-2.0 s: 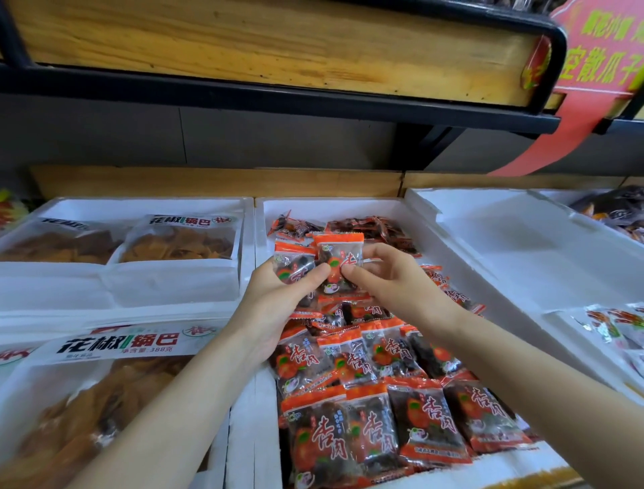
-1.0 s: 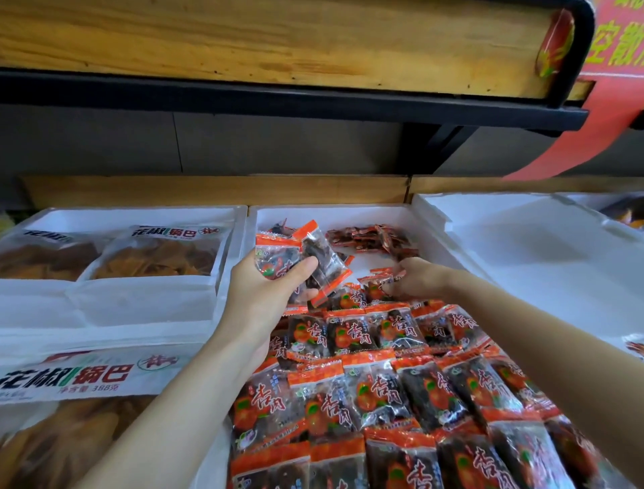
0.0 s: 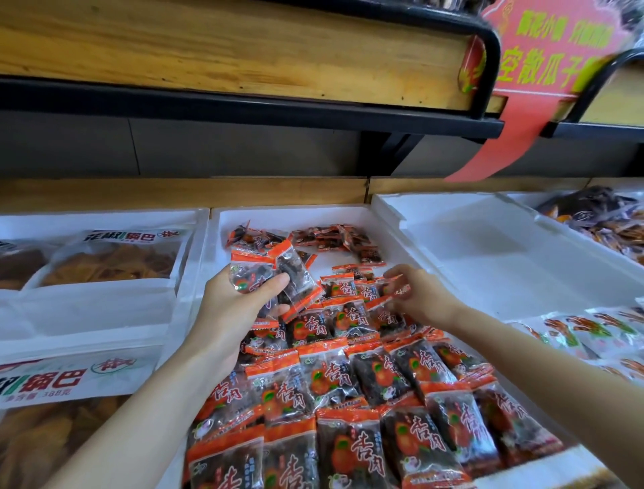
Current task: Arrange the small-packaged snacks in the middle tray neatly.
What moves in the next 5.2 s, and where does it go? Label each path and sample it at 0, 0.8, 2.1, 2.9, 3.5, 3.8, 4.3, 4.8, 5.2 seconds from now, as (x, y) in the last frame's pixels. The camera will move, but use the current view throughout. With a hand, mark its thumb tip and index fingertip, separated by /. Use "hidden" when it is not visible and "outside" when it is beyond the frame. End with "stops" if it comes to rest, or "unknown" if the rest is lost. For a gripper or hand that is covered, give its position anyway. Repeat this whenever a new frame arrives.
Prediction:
orange-edged apricot snack packet: (296, 277) (355, 260) (401, 283) (395, 291) stops
orange-edged apricot snack packet: (253, 279) (308, 269) (319, 267) (358, 292) (449, 325) (440, 346) (441, 352) (460, 359) (460, 359)
orange-edged apricot snack packet: hidden hidden hidden hidden (321, 262) (321, 262) (321, 262) (309, 259) (304, 257)
left hand: (288, 275)/(279, 267) (335, 250)/(335, 250) (340, 253)/(342, 252) (379, 267)/(375, 263) (446, 364)/(437, 336) (449, 375)/(443, 343) (458, 386)/(450, 343) (370, 270)/(370, 254) (305, 254)/(306, 246)
right hand: (386, 305)/(384, 277) (359, 273)/(361, 258) (405, 279)/(413, 294) (401, 263)/(391, 273) (460, 319)/(457, 318) (452, 331)/(456, 345) (452, 335)/(453, 343) (404, 245)/(399, 233) (354, 275)/(351, 259)

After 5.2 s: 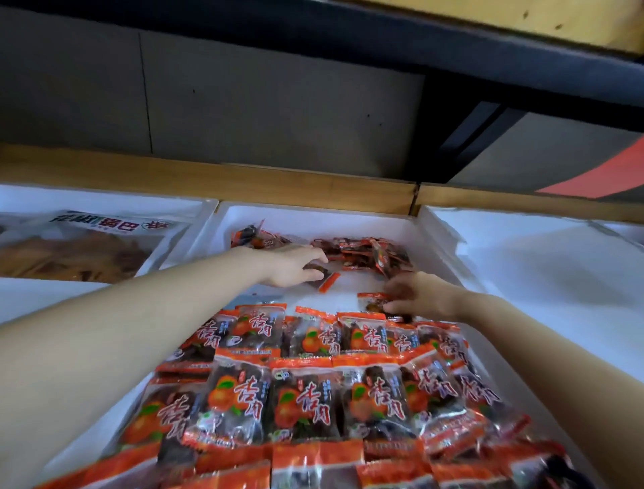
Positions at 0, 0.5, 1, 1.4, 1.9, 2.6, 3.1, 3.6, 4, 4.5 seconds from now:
orange-edged apricot snack packet: (320, 275) (314, 270) (344, 245) (331, 250) (328, 263) (343, 274) (321, 265) (322, 264) (348, 270) (348, 328)
orange-edged apricot snack packet: hidden (377, 279) (349, 228) (334, 239) (330, 253) (349, 253) (323, 251) (327, 253) (350, 255) (352, 307)
orange-edged apricot snack packet: hidden hidden (395, 309) (394, 307) (395, 299) (347, 222) (329, 226) (336, 227) (367, 224) (366, 281)
orange-edged apricot snack packet: hidden hidden (405, 286) (405, 286) (405, 286) (405, 286) (407, 293) (419, 284) (488, 296) (475, 387)
left hand: (320, 272)/(324, 261) (320, 274)/(309, 261) (369, 225)/(357, 220) (345, 235)/(344, 226) (339, 247)/(338, 242) (367, 224)/(353, 232) (347, 233)/(324, 217) (344, 238)/(343, 227) (374, 242)/(368, 228) (388, 294)/(362, 266)
right hand: (383, 309)/(382, 285) (375, 276)/(379, 263) (357, 223)/(363, 218) (392, 320)/(383, 295) (390, 313)/(391, 306) (341, 216)/(346, 214) (399, 286)/(392, 274) (410, 290)/(422, 272) (466, 290)/(475, 286) (451, 348)/(470, 375)

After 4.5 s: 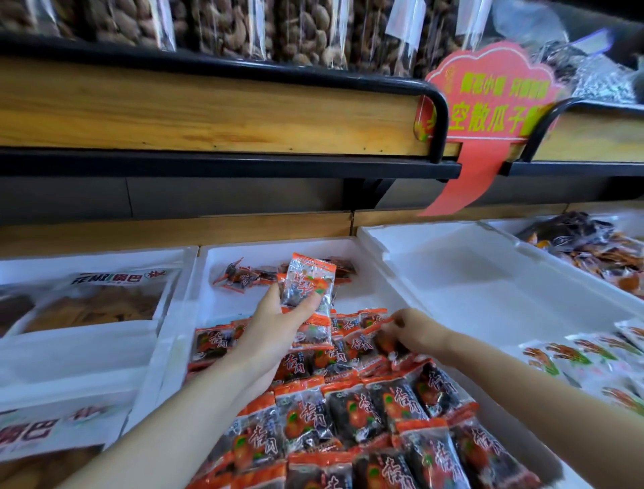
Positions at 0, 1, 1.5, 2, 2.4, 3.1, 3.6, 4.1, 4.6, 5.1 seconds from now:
orange-edged apricot snack packet: (307, 315) (234, 318) (145, 312) (132, 314) (132, 312) (110, 323) (161, 321) (213, 296) (200, 332) (191, 334)
orange-edged apricot snack packet: (307, 302) (252, 353) (168, 332) (155, 334) (153, 334) (134, 338) (171, 343) (180, 362) (143, 349) (160, 348)
orange-edged apricot snack packet: (309, 285) (265, 299) (267, 294) (256, 326) stops
orange-edged apricot snack packet: hidden (208, 443) (208, 443) (208, 443) (208, 443) (202, 437) (194, 440) stops
left hand: (323, 291)/(311, 279) (273, 318)/(261, 299) (172, 305)/(166, 299) (156, 306)/(153, 301) (153, 302)/(151, 296) (133, 307)/(135, 302) (174, 314)/(178, 312) (183, 330)/(182, 329) (122, 318)/(125, 313) (179, 318)/(168, 302)
right hand: (379, 323)/(392, 337) (278, 301)/(288, 308) (279, 291)/(290, 290) (257, 324)/(272, 306) (182, 342)/(189, 330) (188, 393)/(183, 404) (190, 314)/(199, 307) (229, 277)/(227, 289) (202, 301)/(199, 307) (187, 302)/(189, 309)

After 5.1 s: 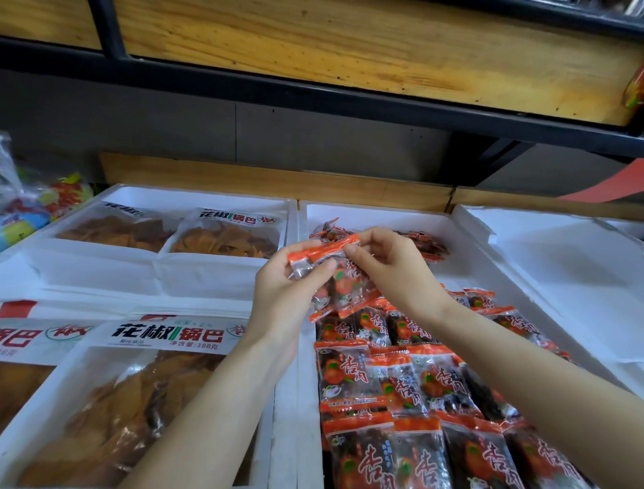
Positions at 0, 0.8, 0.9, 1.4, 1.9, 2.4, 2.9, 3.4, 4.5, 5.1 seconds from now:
orange-edged apricot snack packet: (352, 277) (410, 277) (410, 286) (404, 292) stops
orange-edged apricot snack packet: (317, 285) (337, 277) (333, 282) (340, 293) (336, 289) stops
orange-edged apricot snack packet: hidden hidden hidden hidden hidden (413, 272) (403, 241) (395, 218) (326, 215) (368, 221)
orange-edged apricot snack packet: hidden hidden hidden hidden hidden hidden (337, 238) (353, 224) (311, 209) (350, 213)
orange-edged apricot snack packet: hidden hidden hidden hidden hidden (365, 236) (365, 236) (365, 236) (356, 261) (425, 232)
left hand: (334, 260)/(325, 243) (328, 251)/(338, 248) (322, 258)/(335, 256) (357, 257)/(355, 253) (371, 250)/(370, 236) (344, 223)/(331, 216) (343, 246)/(335, 226) (369, 231)/(360, 233) (333, 213)/(314, 198) (377, 220)/(357, 203)
right hand: (342, 247)/(344, 253) (412, 261)/(412, 270) (411, 278)/(416, 283) (396, 272)/(385, 259) (405, 256)/(399, 237) (406, 274)/(411, 253) (397, 238)/(405, 238) (395, 213)/(396, 212) (347, 272)/(355, 270) (419, 218)/(420, 229)

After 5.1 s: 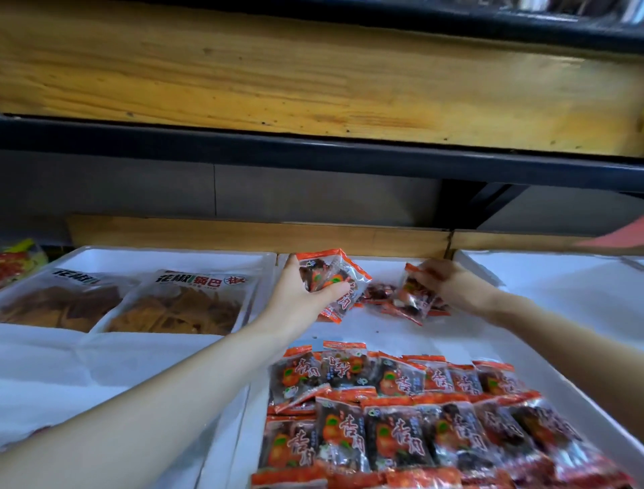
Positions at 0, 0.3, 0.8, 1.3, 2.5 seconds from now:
orange-edged apricot snack packet: (344, 282) (380, 289) (401, 305) (431, 320) (433, 374)
orange-edged apricot snack packet: (320, 275) (357, 280) (379, 298) (409, 314) (424, 332)
orange-edged apricot snack packet: (416, 293) (465, 345) (474, 375) (494, 381) (494, 381)
left hand: (352, 283)/(330, 262) (391, 288)/(368, 269) (414, 310)/(391, 296) (465, 312)/(406, 292) (432, 339)/(427, 330)
right hand: (408, 274)/(412, 286) (451, 314)/(465, 331) (451, 348)/(459, 358) (457, 320)/(449, 315) (503, 335)/(508, 316)

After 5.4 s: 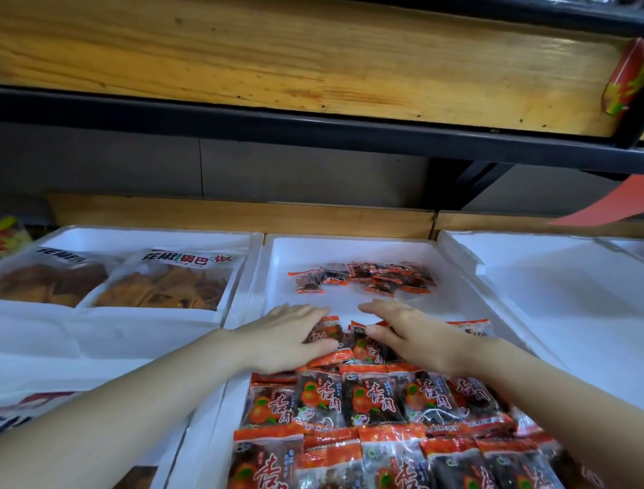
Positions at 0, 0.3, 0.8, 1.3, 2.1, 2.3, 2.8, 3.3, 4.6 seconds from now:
orange-edged apricot snack packet: hidden hidden (340, 274) (342, 285) (333, 247) (311, 247) (258, 244) (239, 253) (232, 289)
orange-edged apricot snack packet: hidden hidden (367, 269) (366, 275) (351, 261) (321, 271) (274, 259) (264, 266) (267, 296)
orange-edged apricot snack packet: hidden hidden hidden hidden (329, 299) (329, 299) (330, 301) (329, 277) (330, 335)
left hand: (341, 345)/(338, 313) (340, 295)/(336, 272) (349, 283)/(342, 266) (346, 300)/(341, 274) (323, 230)/(330, 234) (327, 262)/(319, 248) (277, 253)/(262, 237) (262, 260)/(249, 245) (264, 284)/(245, 273)
right hand: (361, 323)/(351, 296) (371, 278)/(368, 254) (366, 280)/(369, 257) (374, 270)/(370, 265) (357, 249)/(358, 251) (325, 254)/(329, 248) (321, 305)/(332, 276) (322, 282)/(335, 255) (329, 303)/(322, 293)

